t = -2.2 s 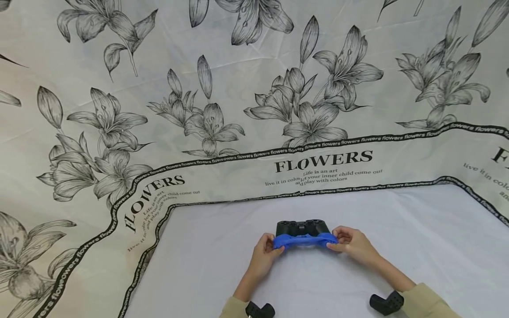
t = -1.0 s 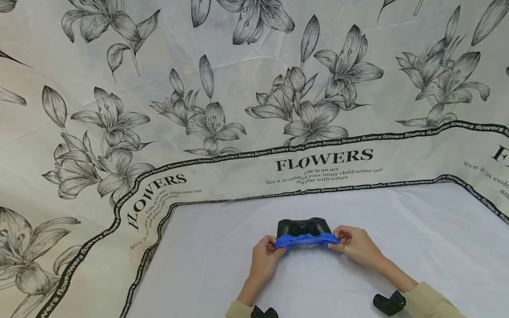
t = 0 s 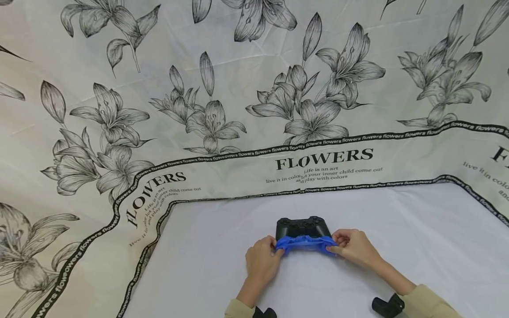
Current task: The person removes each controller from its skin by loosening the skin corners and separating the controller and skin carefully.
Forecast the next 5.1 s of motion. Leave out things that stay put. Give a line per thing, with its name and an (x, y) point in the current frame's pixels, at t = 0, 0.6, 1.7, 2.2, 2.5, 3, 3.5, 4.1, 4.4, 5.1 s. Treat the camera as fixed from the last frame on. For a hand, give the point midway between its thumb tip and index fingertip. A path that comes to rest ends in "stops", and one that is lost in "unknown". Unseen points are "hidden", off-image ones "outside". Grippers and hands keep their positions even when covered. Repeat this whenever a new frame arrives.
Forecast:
left hand: (287, 247) (280, 246) (281, 240) (286, 242) (290, 242) (288, 242) (292, 239) stops

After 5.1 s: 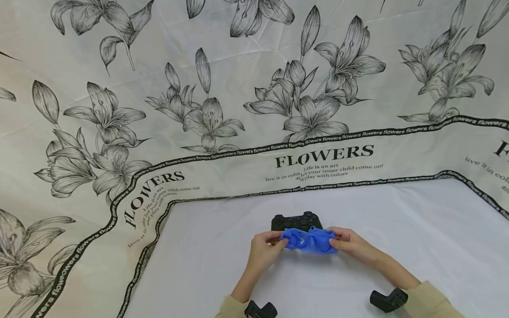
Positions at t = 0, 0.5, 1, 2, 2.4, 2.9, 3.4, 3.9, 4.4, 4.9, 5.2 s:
blue silicone controller skin: (309, 241) (305, 238) (305, 242) (314, 247) (315, 244) (310, 243) (304, 244) (308, 245) (309, 247) (315, 251) (316, 250)
left hand: (294, 236) (289, 238) (287, 240) (302, 246) (306, 242) (304, 242) (289, 246) (297, 248) (296, 249) (303, 248) (307, 248)
right hand: (330, 237) (331, 234) (332, 237) (336, 244) (335, 241) (333, 234) (328, 234) (332, 235) (332, 234) (342, 241) (343, 245)

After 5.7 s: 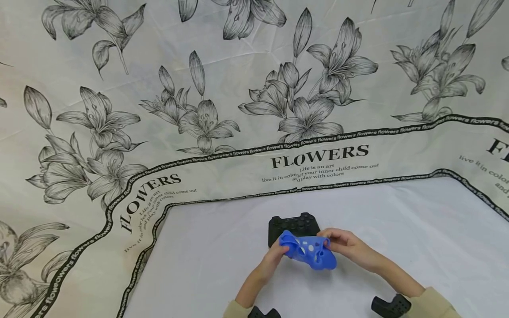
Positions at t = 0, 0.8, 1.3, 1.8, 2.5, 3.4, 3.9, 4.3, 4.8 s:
blue silicone controller skin: (308, 249) (311, 251) (311, 252) (315, 261) (311, 246) (306, 242) (306, 244) stops
left hand: (299, 239) (301, 246) (301, 256) (303, 258) (303, 240) (291, 234) (289, 235) stops
right hand: (330, 242) (334, 240) (334, 241) (337, 245) (330, 225) (335, 235) (335, 238) (338, 237) (340, 240)

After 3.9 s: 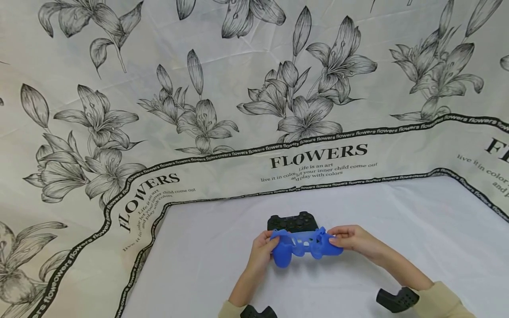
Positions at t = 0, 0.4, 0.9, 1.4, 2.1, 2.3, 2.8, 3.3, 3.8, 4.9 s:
blue silicone controller skin: (305, 243) (307, 245) (308, 243) (309, 245) (314, 241) (318, 238) (336, 228) (355, 220) (361, 218) (356, 228)
left hand: (287, 234) (289, 235) (289, 238) (292, 241) (295, 240) (299, 238) (315, 231) (334, 220) (339, 214) (338, 223)
right hand: (334, 237) (337, 236) (339, 239) (341, 237) (342, 233) (347, 230) (366, 222) (387, 216) (393, 213) (386, 220)

